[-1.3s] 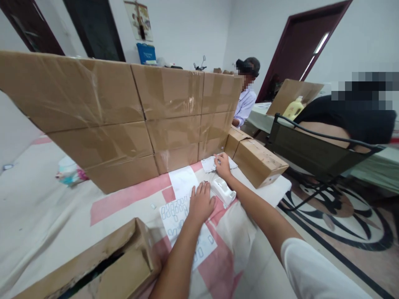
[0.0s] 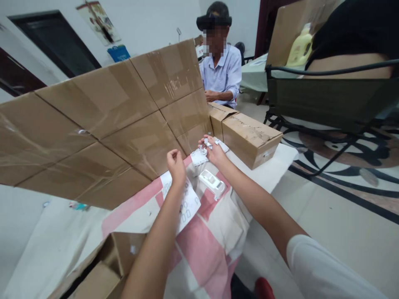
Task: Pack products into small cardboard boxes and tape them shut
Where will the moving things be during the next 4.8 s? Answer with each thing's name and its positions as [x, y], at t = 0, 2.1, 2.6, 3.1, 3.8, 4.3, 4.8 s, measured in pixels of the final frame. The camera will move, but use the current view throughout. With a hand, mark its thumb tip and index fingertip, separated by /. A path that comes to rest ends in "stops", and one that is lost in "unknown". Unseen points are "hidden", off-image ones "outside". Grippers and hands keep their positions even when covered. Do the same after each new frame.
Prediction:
left hand: [178, 154]/[177, 152] [189, 135]/[194, 129] [198, 134]/[201, 129] [200, 138]/[210, 138] [210, 140]/[208, 134] [217, 140]/[218, 138] [220, 146]/[216, 145]
right hand: [206, 137]/[207, 137] [199, 141]/[194, 137] [203, 138]/[197, 134] [208, 137]/[200, 137] [222, 133]/[216, 132] [216, 135]/[208, 135] [223, 131]/[210, 133]

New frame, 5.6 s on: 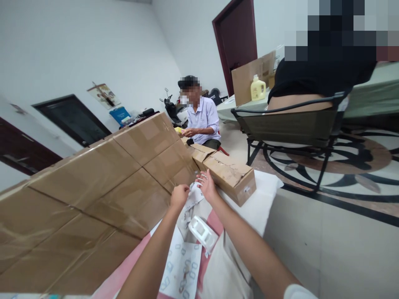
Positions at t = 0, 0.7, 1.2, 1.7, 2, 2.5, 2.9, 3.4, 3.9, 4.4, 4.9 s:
white tape dispenser: [203, 233] [203, 233] [203, 233] [203, 233] [206, 230] [202, 232] [203, 233] [196, 235] [196, 236] [195, 237] [190, 243]
left hand: [192, 188]/[189, 190] [80, 269]/[113, 234] unknown
right hand: [208, 168]/[201, 172] [203, 170]/[206, 180] [193, 213]/[198, 217] [199, 214]/[204, 227] [199, 214]/[201, 224] [201, 221]/[203, 221] [198, 228]/[201, 215] [207, 237]/[211, 242] [208, 242]/[212, 245] [207, 242]/[212, 244] [208, 249]/[215, 249]

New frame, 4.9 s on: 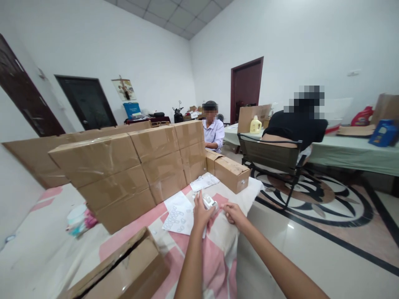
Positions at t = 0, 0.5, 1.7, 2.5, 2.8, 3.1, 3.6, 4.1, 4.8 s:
small cardboard box with torn flaps: [125, 270] [125, 270] [125, 270] [125, 270] [125, 270] [116, 292] [119, 298] [121, 294] [126, 287]
strip of clear tape: [219, 208] [206, 205] [199, 204] [202, 201] [155, 225] [121, 256] [143, 239] [146, 241] [146, 244]
left hand: [212, 205]/[202, 190] [207, 202]/[206, 195] [199, 205]/[200, 203] [199, 203]/[199, 207] [146, 222]/[145, 228] [105, 256]/[92, 282] [142, 241]/[129, 246] [143, 241]/[137, 234] unknown
right hand: [220, 204]/[222, 208] [208, 206]/[206, 205] [202, 208]/[198, 206] [201, 203]/[205, 192] [166, 232]/[162, 215] [149, 245]/[139, 236] [149, 244]/[144, 223] stops

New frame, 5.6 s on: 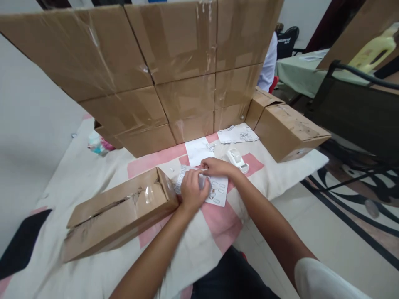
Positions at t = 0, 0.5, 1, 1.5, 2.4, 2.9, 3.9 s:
white sticker sheet with oval labels: [209, 187] [196, 181] [204, 184] [213, 184] [211, 182] [211, 182] [207, 189]
left hand: [206, 179]/[204, 175] [202, 175]/[196, 168] [200, 176]/[202, 169] [202, 177]/[205, 172] [202, 179]/[206, 170] [204, 181]/[209, 172] [195, 175]/[189, 170]
right hand: [206, 175]/[204, 172] [201, 176]/[199, 172] [203, 175]/[202, 175] [203, 169]/[206, 173] [205, 169]/[205, 169] [206, 168]/[208, 169] [201, 178]/[194, 175]

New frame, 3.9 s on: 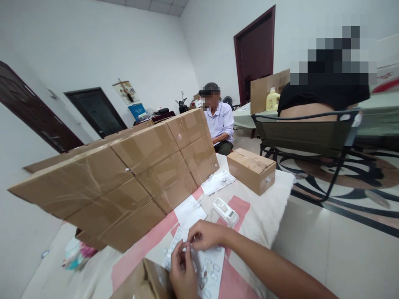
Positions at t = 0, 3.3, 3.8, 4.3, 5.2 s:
small cardboard box with torn flaps: [143, 282] outside outside [241, 281] [268, 200]
right hand: [195, 248]/[187, 248] outside/[188, 275] outside/[178, 267] outside/[283, 236] unknown

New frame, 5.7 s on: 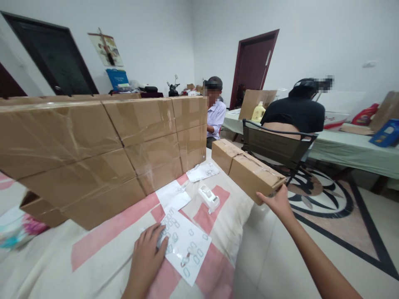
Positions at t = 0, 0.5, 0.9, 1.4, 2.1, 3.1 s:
small cardboard box with torn flaps: [256, 177] [247, 166] [235, 158] [227, 155] stops
white paper covered with label scraps: [203, 171] [203, 171] [203, 171] [203, 171] [203, 171] [196, 159]
left hand: [164, 237]/[165, 228] [164, 237]/[165, 228] [164, 237]/[165, 228] [164, 237]/[164, 229] [164, 236]/[165, 228] [124, 237]/[130, 230]
right hand: [258, 192]/[275, 182] [251, 177]/[265, 166] [241, 178]/[252, 165] [241, 178]/[244, 171] [242, 178]/[244, 171] [198, 162]/[203, 170]

